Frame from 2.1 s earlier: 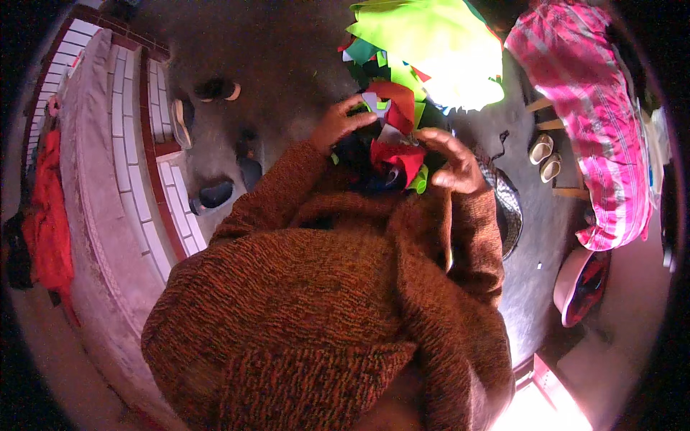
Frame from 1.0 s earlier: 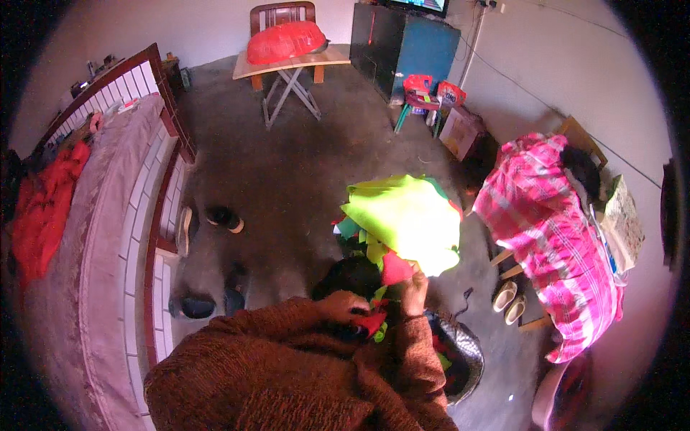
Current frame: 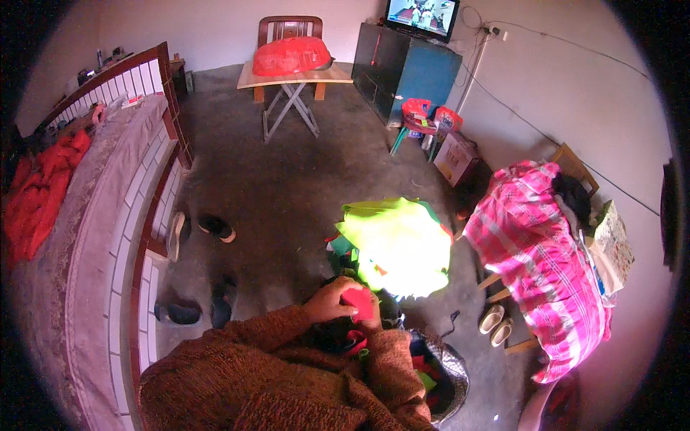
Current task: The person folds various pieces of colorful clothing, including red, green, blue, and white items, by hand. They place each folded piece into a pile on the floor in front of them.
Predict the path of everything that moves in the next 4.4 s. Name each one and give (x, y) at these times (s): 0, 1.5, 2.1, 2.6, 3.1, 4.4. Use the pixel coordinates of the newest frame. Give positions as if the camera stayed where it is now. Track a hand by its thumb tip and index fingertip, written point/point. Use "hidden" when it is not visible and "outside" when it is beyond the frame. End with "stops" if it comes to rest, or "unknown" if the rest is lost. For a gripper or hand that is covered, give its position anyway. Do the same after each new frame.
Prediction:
red rectangular fabric strip: (359, 303) (359, 297) (351, 297) (338, 286) (337, 288) (410, 229)
left hand: (356, 312)/(360, 287) (356, 310)/(357, 290) (346, 296)/(346, 286) (337, 281)/(341, 274) (320, 266)/(331, 270) (385, 213)/(375, 196)

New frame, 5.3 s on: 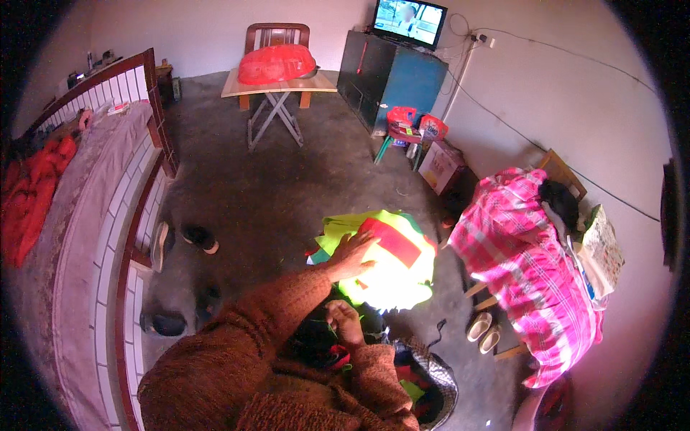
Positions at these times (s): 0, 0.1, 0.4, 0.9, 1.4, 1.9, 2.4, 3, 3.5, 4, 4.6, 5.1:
left hand: (372, 264)/(376, 241) (365, 271)/(369, 252) (339, 317)/(346, 305) (324, 323)/(322, 315) (324, 325)/(321, 320) (331, 344)/(337, 334) (332, 350)/(331, 344) (333, 352)/(329, 344) (339, 339)/(336, 334) (335, 352)/(343, 332) (345, 352)/(352, 336) (339, 345)/(338, 340)
right hand: (332, 305)/(329, 307) (331, 304)/(328, 305) (335, 304)/(331, 302) (342, 301)/(337, 300) (343, 301)/(336, 301) (347, 300)/(336, 301) (344, 301)/(335, 301) (343, 311)/(334, 308) (335, 351)/(335, 323) (346, 346)/(349, 341) (355, 338)/(362, 334) (355, 341)/(359, 331)

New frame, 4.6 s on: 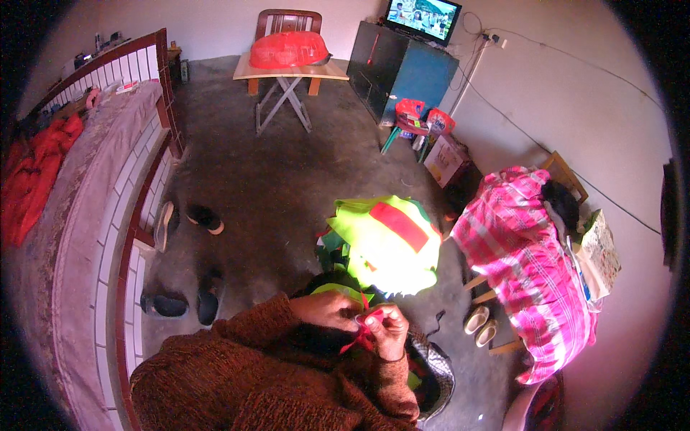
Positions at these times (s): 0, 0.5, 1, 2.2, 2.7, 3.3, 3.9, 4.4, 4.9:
larger pale lavender fabric piece: hidden (356, 315) (358, 322) (345, 304) (348, 307) (353, 304) (352, 307) (350, 305) (364, 309)
large crimson fabric piece: (362, 334) (361, 334) (356, 337) (365, 344) (355, 345) (353, 346) (353, 345) (355, 344) (366, 347)
left hand: (356, 332)/(362, 316) (351, 324)/(349, 320) (348, 335)/(367, 316) (348, 293)/(348, 293) (356, 308)/(353, 306) (356, 310)/(358, 306) (356, 306)/(355, 305) (340, 270)/(344, 274) (347, 336)/(352, 325)
right hand: (366, 319)/(372, 314) (366, 322)/(370, 311) (379, 325)/(381, 315) (383, 315)/(379, 310) (356, 316)/(363, 309) (363, 313)/(364, 306) (371, 312)/(372, 315) (377, 311)/(377, 315) (392, 310)/(383, 305)

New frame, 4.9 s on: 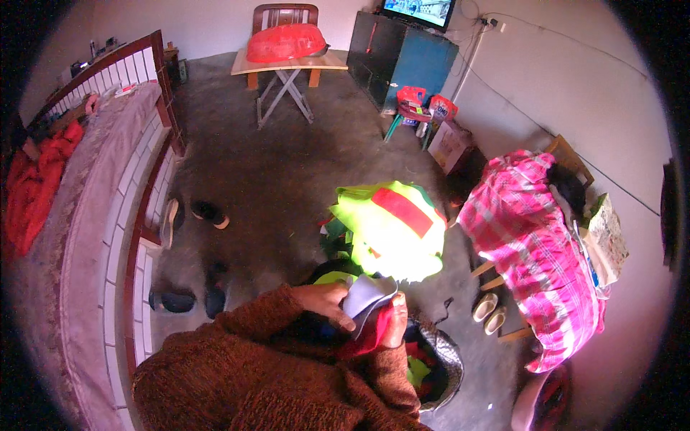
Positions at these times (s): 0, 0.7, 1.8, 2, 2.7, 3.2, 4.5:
larger pale lavender fabric piece: (367, 296) (346, 246) (381, 203) stops
large crimson fabric piece: (369, 335) (351, 336) (353, 332) (353, 330) (358, 333) (359, 329) (361, 312)
left hand: (352, 324)/(357, 313) (337, 216)/(344, 220) (369, 201)/(373, 185) (367, 200)/(368, 180) (373, 290)/(376, 279) (370, 308)/(368, 298) (371, 298)/(376, 277)
right hand: (396, 297)/(387, 292) (358, 299)/(353, 301) (354, 301)/(346, 303) (356, 299)/(350, 304) (372, 299)/(365, 299) (382, 299)/(374, 297) (361, 305)/(367, 293)

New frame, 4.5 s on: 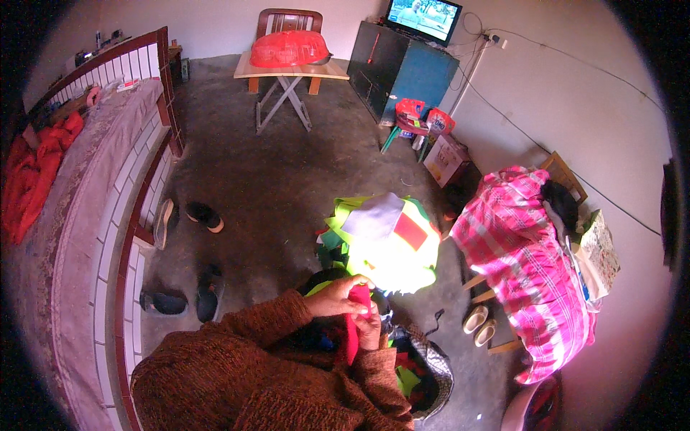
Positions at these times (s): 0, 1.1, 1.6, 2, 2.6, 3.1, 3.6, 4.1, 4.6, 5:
large crimson fabric piece: (355, 321) (349, 315) (348, 318) (346, 315) (347, 315) (349, 270) (373, 208) (420, 218) (405, 227) (413, 232)
left hand: (366, 307)/(370, 287) (357, 279)/(359, 279) (355, 288)/(358, 283) (341, 290)/(354, 282) (348, 293)/(352, 289) (342, 245)/(353, 240) (364, 190)/(374, 192) (399, 192)/(395, 198) (384, 212)/(378, 199) (405, 228)/(410, 212)
right hand: (355, 314)/(361, 302) (355, 311)/(355, 298) (356, 311)/(358, 304) (353, 312)/(360, 304) (357, 312)/(366, 309) (354, 313)/(358, 309) (345, 310)/(348, 307) stops

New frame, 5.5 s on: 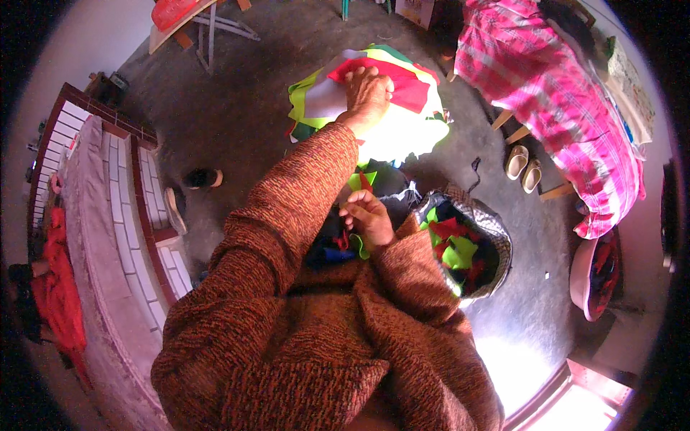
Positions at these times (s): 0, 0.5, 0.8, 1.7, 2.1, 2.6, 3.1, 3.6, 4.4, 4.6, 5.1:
small whitish fabric piece: (345, 195) (338, 192) (339, 191) (341, 192) (341, 189) (344, 191) (355, 191) (370, 193) (362, 195) (352, 188) (297, 116)
left hand: (388, 95)/(390, 87) (372, 114)/(372, 111) (353, 126)/(353, 121) (334, 185)/(330, 176) (329, 174)/(325, 172) (337, 178)/(339, 180) (353, 182)/(352, 183) (363, 213)/(364, 186) (357, 197)/(364, 181) (336, 178)/(345, 159) (272, 104)/(277, 85)
right hand: (350, 205)/(351, 200) (349, 205)/(351, 200) (350, 205)/(352, 200) (352, 203)/(354, 198) (354, 203)/(356, 198) (355, 204)/(365, 175) (361, 201)/(360, 194) (371, 198)/(374, 197) (388, 192)/(389, 180) (378, 193)/(373, 189) (349, 208)/(348, 202)

